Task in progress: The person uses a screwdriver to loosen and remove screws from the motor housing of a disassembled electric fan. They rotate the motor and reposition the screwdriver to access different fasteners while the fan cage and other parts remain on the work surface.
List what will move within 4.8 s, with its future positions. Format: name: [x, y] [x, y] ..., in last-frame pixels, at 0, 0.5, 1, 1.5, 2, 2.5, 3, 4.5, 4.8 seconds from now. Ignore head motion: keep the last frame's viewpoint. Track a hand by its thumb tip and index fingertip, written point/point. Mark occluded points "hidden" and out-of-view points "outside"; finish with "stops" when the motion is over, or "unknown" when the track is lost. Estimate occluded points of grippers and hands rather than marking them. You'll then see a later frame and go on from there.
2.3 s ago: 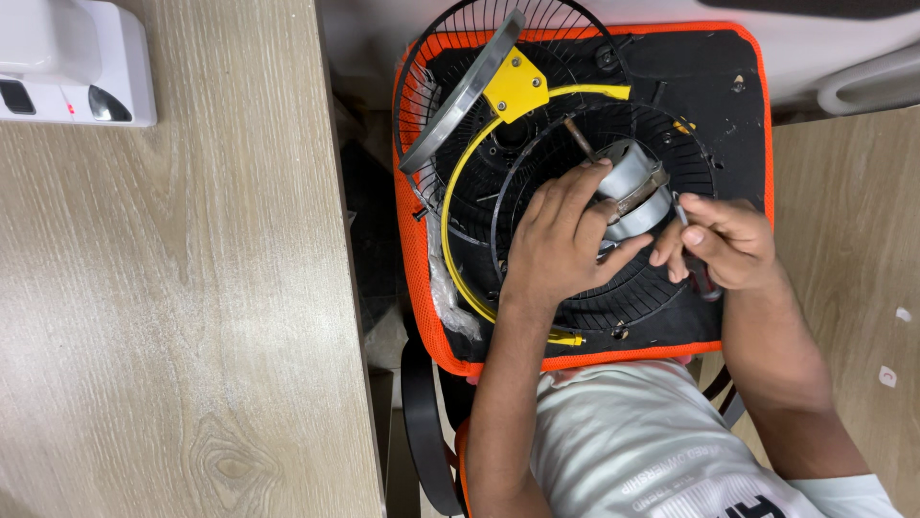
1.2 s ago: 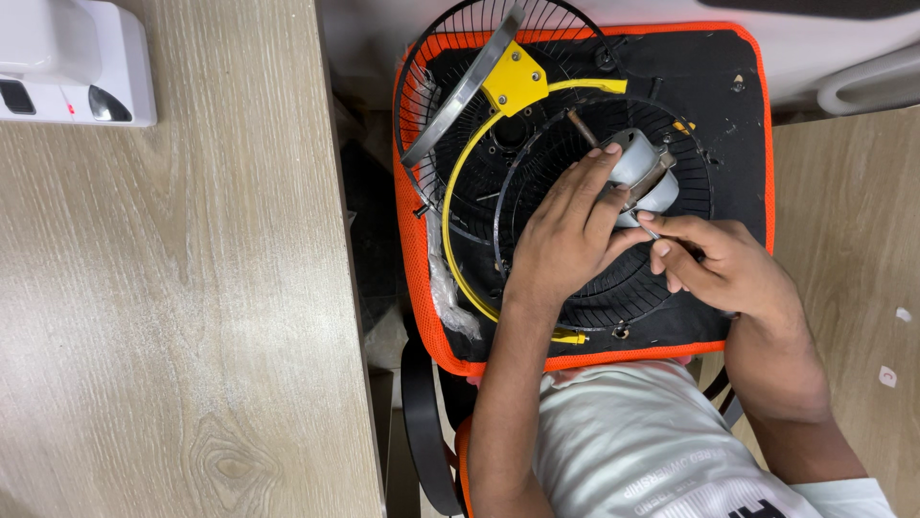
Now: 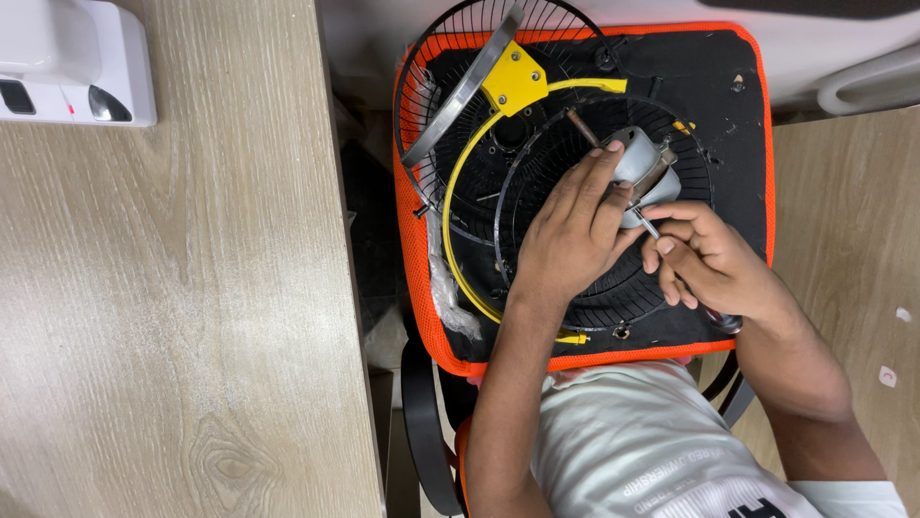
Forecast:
silver fan motor: [638, 176] [640, 176] [640, 167] [645, 162] [644, 162] [643, 159] [642, 161] [620, 188] [622, 185]
red and black screwdriver: [686, 270] [684, 269] [677, 237] [688, 227] [697, 224] [695, 215] [723, 237] [685, 245] [689, 240]
left hand: [648, 222]/[623, 186] [648, 222]/[625, 186] [646, 205]/[625, 180] [637, 218]/[645, 164] [623, 191]/[651, 150] [613, 190]/[648, 147] [627, 200]/[647, 151] [638, 216]/[644, 161] [643, 205]/[638, 149]
right hand: [668, 243]/[648, 212] [665, 242]/[649, 203] [661, 237]/[681, 211] [680, 228]/[675, 205] [684, 223]/[686, 206] [676, 214]/[693, 199] [722, 202]/[692, 201] [685, 239]/[670, 199] [688, 233]/[671, 195]

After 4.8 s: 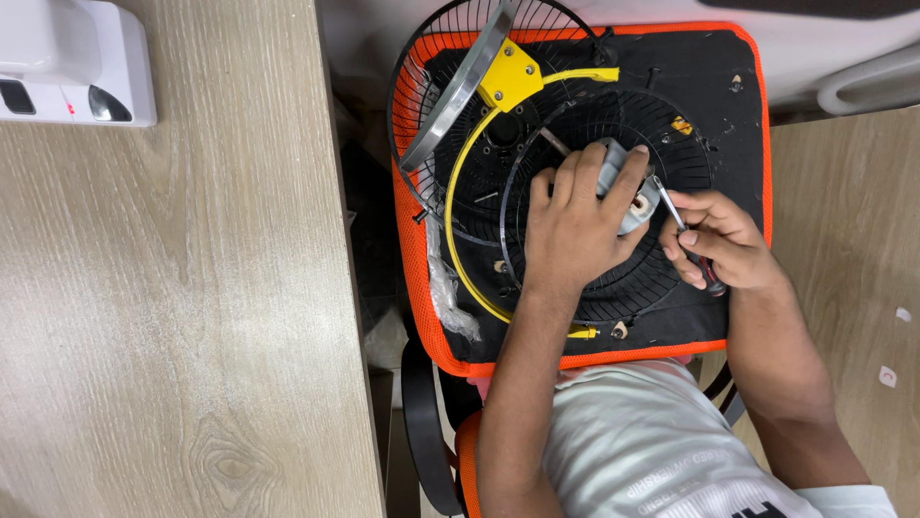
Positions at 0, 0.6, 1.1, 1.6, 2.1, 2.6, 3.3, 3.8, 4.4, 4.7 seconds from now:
red and black screwdriver: [690, 242] [695, 242] [706, 240] [692, 219] [699, 258] [697, 239] [701, 226] stops
right hand: [689, 234]/[672, 196] [694, 234]/[671, 197] [698, 229]/[671, 196] [680, 222]/[677, 192] [686, 231]/[671, 197] [679, 221]/[673, 194] [676, 219]/[668, 186] [671, 217]/[663, 176] stops

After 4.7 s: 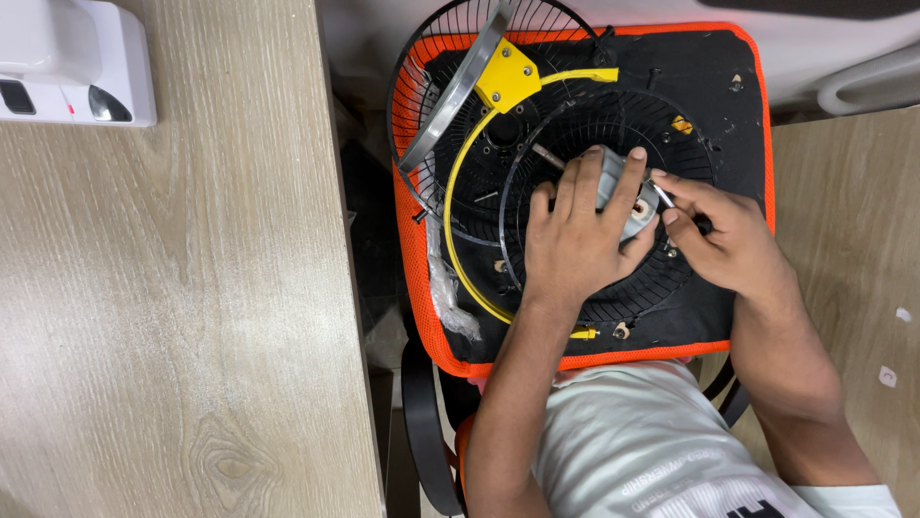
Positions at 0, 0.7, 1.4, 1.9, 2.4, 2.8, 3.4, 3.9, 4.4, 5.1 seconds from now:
red and black screwdriver: [696, 222] [685, 248] [686, 249] [697, 254] [710, 227] [689, 219] [694, 219] [683, 236] [683, 234] [690, 230]
left hand: [650, 214]/[635, 151] [649, 203]/[613, 156] [650, 208]/[614, 171] [653, 210]/[622, 171] [649, 216]/[621, 172] [655, 213]/[633, 176] [648, 206]/[622, 165] [643, 206]/[632, 176] [657, 210]/[629, 168] [767, 472]/[754, 462]
right hand: [666, 214]/[658, 175] [646, 236]/[642, 173] [650, 232]/[640, 176] [663, 258]/[655, 193] [693, 197]/[702, 134] [673, 178]/[666, 134] [682, 172]/[672, 139] [665, 209]/[655, 176] [666, 206]/[655, 182] [671, 199]/[661, 178]

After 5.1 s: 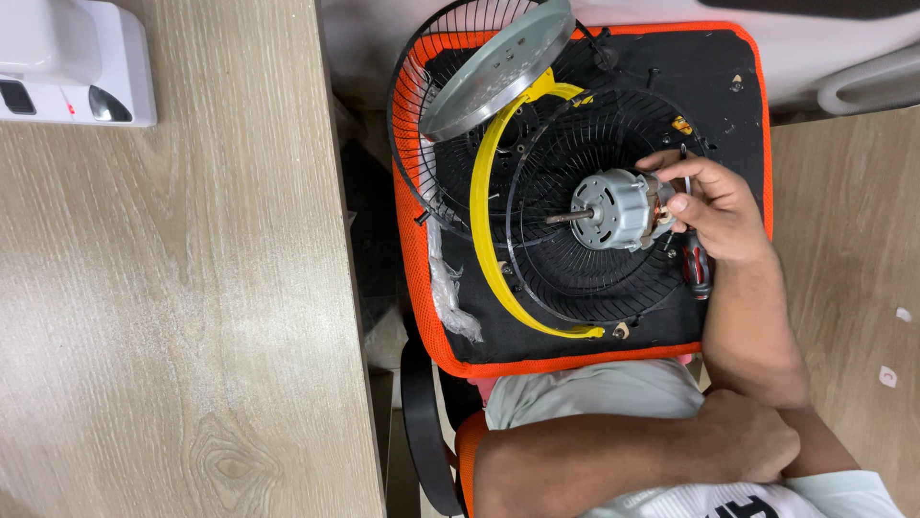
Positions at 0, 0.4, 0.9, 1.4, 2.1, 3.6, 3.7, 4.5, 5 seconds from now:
red and black screwdriver: [691, 230] [695, 231] [722, 226] [754, 218] [746, 218] hidden hidden hidden hidden
red and black screwdriver with grey cap: hidden [773, 370] [627, 217] [609, 158] [608, 138] [641, 150] [650, 159] [753, 145] [755, 151]
left hand: [767, 473]/[755, 462] [775, 393]/[763, 359] [577, 156]/[573, 167] [562, 141]/[556, 124] [594, 180]/[599, 147] [661, 213]/[666, 193] [668, 226]/[673, 213] [684, 248]/[644, 179] [685, 253]/[635, 182]
right hand: [673, 199]/[663, 178] [676, 197]/[662, 178] [721, 158]/[711, 135] [784, 126]/[783, 117] [820, 136]/[797, 148] [669, 172]/[692, 112] [664, 176]/[681, 115] [799, 132]/[755, 145] [791, 138]/[749, 146]

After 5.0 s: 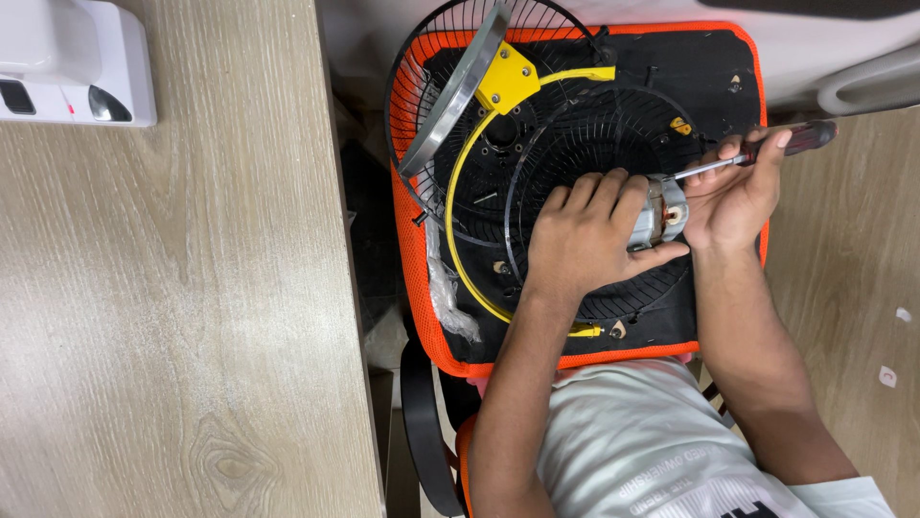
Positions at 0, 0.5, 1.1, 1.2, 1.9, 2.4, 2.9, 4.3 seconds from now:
red and black screwdriver with grey cap: [756, 151] [756, 155] [763, 155] [761, 153] [748, 151] [751, 148] [761, 138] [719, 198]
right hand: [793, 139]/[751, 146] [794, 142]/[749, 155] [789, 156]/[763, 152] [785, 154]/[762, 152] [768, 159]/[745, 151] [765, 154]/[752, 145] [768, 150]/[760, 131] [694, 207]/[685, 192]

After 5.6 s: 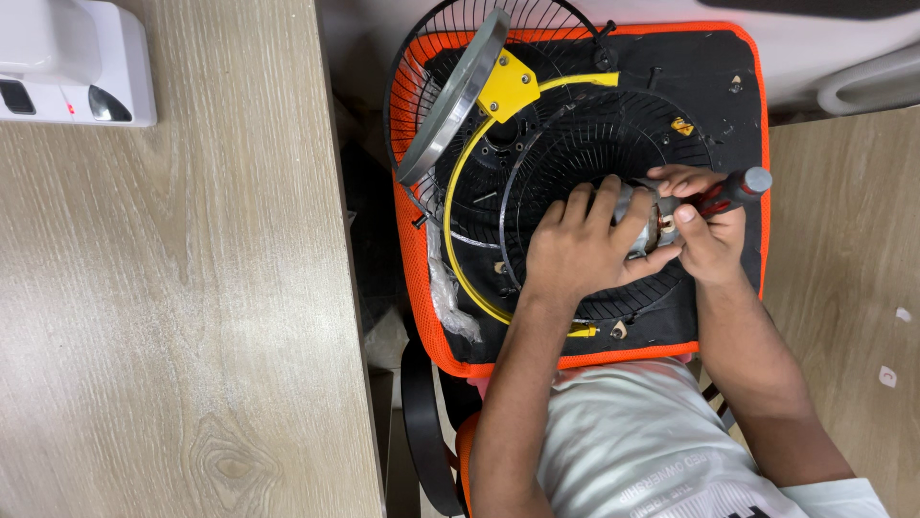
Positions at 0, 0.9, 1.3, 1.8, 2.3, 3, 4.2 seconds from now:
left hand: [677, 243]/[632, 191] [668, 231]/[628, 189] [668, 231]/[624, 191] [669, 231]/[624, 189] [666, 235]/[626, 189] [667, 235]/[621, 187] [651, 221]/[627, 192]

